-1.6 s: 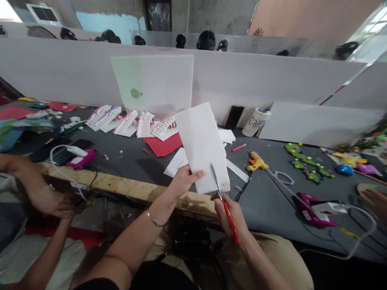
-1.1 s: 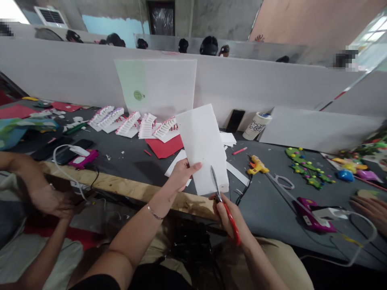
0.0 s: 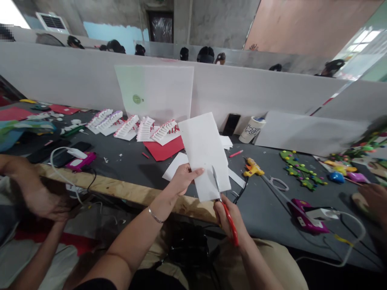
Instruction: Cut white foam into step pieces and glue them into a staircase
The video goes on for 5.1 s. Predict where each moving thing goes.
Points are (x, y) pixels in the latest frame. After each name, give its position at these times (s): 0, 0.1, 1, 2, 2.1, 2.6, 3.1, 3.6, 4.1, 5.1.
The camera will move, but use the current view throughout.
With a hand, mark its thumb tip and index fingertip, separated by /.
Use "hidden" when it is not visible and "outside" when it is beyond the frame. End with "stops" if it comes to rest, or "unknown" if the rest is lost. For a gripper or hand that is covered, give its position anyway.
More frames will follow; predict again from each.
large white foam sheet: (205, 156) (205, 156) (203, 157) (192, 141) (195, 143) (204, 150) (214, 156) (214, 154) (214, 157) (212, 158)
left hand: (207, 170)/(205, 170) (207, 170)/(205, 170) (205, 168)/(203, 167) (192, 149)/(188, 149) (194, 151)/(190, 151) (200, 157)/(199, 155) (212, 167)/(210, 164) (213, 165)/(211, 162) (212, 167)/(210, 166) (211, 168)/(209, 167)
right hand: (213, 200)/(212, 207) (213, 201)/(212, 207) (215, 198)/(207, 205) (220, 206)/(206, 208) (222, 207)/(208, 205) (221, 202)/(208, 206) (216, 200)/(216, 205) (217, 200)/(223, 195) (212, 199)/(218, 206) (209, 198)/(217, 207)

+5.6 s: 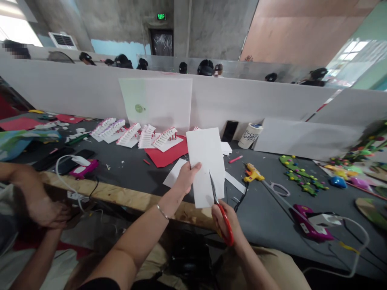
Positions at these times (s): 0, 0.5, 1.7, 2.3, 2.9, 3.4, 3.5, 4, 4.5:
red and yellow scissors: (219, 209) (221, 216) (224, 211) (215, 198) (207, 188) (203, 186) stops
large white foam sheet: (206, 166) (195, 157) (208, 165) (214, 170) (198, 159) (193, 157) stops
left hand: (205, 163)/(204, 162) (194, 153)/(191, 152) (204, 163)/(203, 162) (211, 167)/(209, 166) (196, 155)/(196, 155) (190, 153)/(191, 155) (190, 153)/(191, 155) (190, 149)/(191, 152) (192, 151)/(193, 154)
right hand: (210, 203)/(214, 214) (220, 212)/(205, 213) (216, 208)/(222, 204) unknown

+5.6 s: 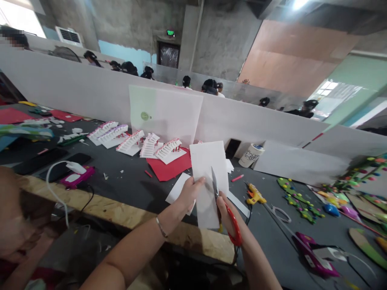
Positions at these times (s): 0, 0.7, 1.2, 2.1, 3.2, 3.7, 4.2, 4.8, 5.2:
red and yellow scissors: (222, 205) (223, 213) (221, 215) (222, 214) (222, 211) (226, 208) (230, 205) (220, 205) (219, 208)
large white foam sheet: (209, 183) (209, 189) (208, 189) (210, 189) (210, 189) (209, 185) (213, 190) (207, 189) (206, 192)
left hand: (208, 178)/(208, 178) (204, 168)/(203, 170) (204, 169)/(202, 169) (206, 168)/(205, 168) (207, 167)/(207, 168) (206, 164)/(205, 163) (211, 169)/(210, 168) (209, 164)/(209, 161) (208, 167)/(207, 165)
right hand: (216, 197)/(209, 195) (217, 204)/(209, 200) (213, 206)/(209, 201) (215, 204)/(210, 202) (215, 202)/(211, 206) unknown

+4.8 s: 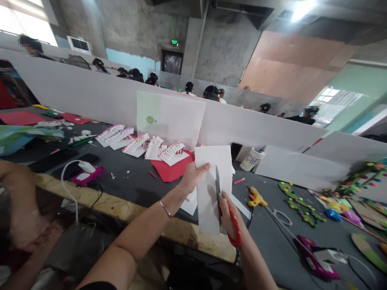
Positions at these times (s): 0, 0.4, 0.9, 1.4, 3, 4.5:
red and yellow scissors: (223, 204) (223, 206) (221, 205) (223, 208) (232, 207) (227, 202)
large white foam sheet: (210, 188) (210, 190) (209, 191) (210, 195) (216, 200) (212, 201)
left hand: (213, 164)/(212, 162) (212, 167)/(211, 165) (211, 168)/(209, 167) (211, 170)/(209, 168) (219, 168)/(217, 168) (217, 167)/(216, 168)
right hand: (219, 196)/(212, 192) (215, 197)/(211, 195) (213, 198)/(209, 195) (214, 197)/(210, 203) (223, 195)/(216, 194) (219, 191)/(215, 192)

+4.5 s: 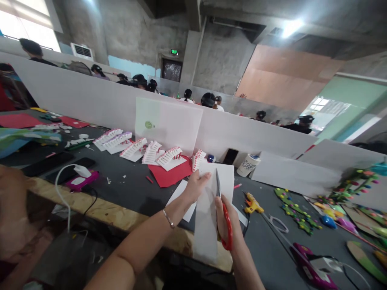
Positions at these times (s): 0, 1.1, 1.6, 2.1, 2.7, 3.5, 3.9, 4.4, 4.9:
red and yellow scissors: (222, 209) (231, 203) (233, 179) (241, 197) (242, 202) (243, 213) stops
large white foam sheet: (209, 208) (212, 212) (217, 198) (197, 172) (224, 196) (231, 200) (232, 205) (243, 207) (257, 247)
small white foam step piece: hidden hidden hidden hidden (194, 188) (192, 203) (197, 210) (204, 212) (200, 200)
left hand: (214, 173)/(213, 174) (223, 170)/(221, 171) (221, 159)/(218, 162) (179, 165)/(176, 163) (197, 195)/(196, 199) (192, 203)/(188, 200) (201, 213)/(199, 209) (202, 221)/(206, 208) (205, 205)/(199, 201)
right hand: (215, 197)/(211, 199) (223, 186)/(217, 188) (226, 168)/(225, 179) (238, 199)/(238, 190) (223, 197)/(221, 200) (225, 206)/(228, 203) (216, 210)/(214, 205) (209, 211)/(210, 206) (212, 214)/(208, 208)

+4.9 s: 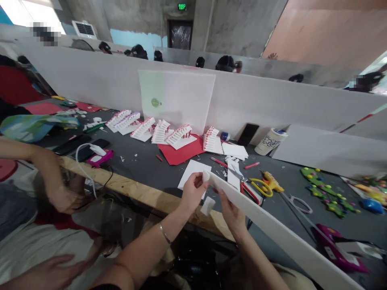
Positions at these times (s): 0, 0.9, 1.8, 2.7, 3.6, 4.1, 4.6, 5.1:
red and yellow scissors: (254, 188) (254, 188) (254, 188) (254, 188) (254, 188) (249, 185) (254, 195) (242, 210)
large white foam sheet: (266, 223) (269, 223) (235, 175) (260, 168) (208, 142) (223, 155) (217, 141) (242, 157)
small white foam step piece: (206, 176) (211, 173) (217, 187) (214, 183) (186, 166) (194, 171) (189, 169) (205, 178)
left hand: (212, 182)/(206, 177) (217, 179)/(210, 167) (214, 186)/(215, 178) (216, 185)/(213, 187) (188, 167)/(183, 171) (196, 174)/(193, 173) (191, 169)/(190, 171) (206, 180)/(204, 178)
right hand: (219, 189)/(216, 184) (215, 187)/(214, 180) (222, 191)/(222, 186) (227, 186)/(225, 185) (215, 205)/(214, 205) (251, 193)/(250, 184) (245, 196)/(246, 187) (223, 210)/(220, 207)

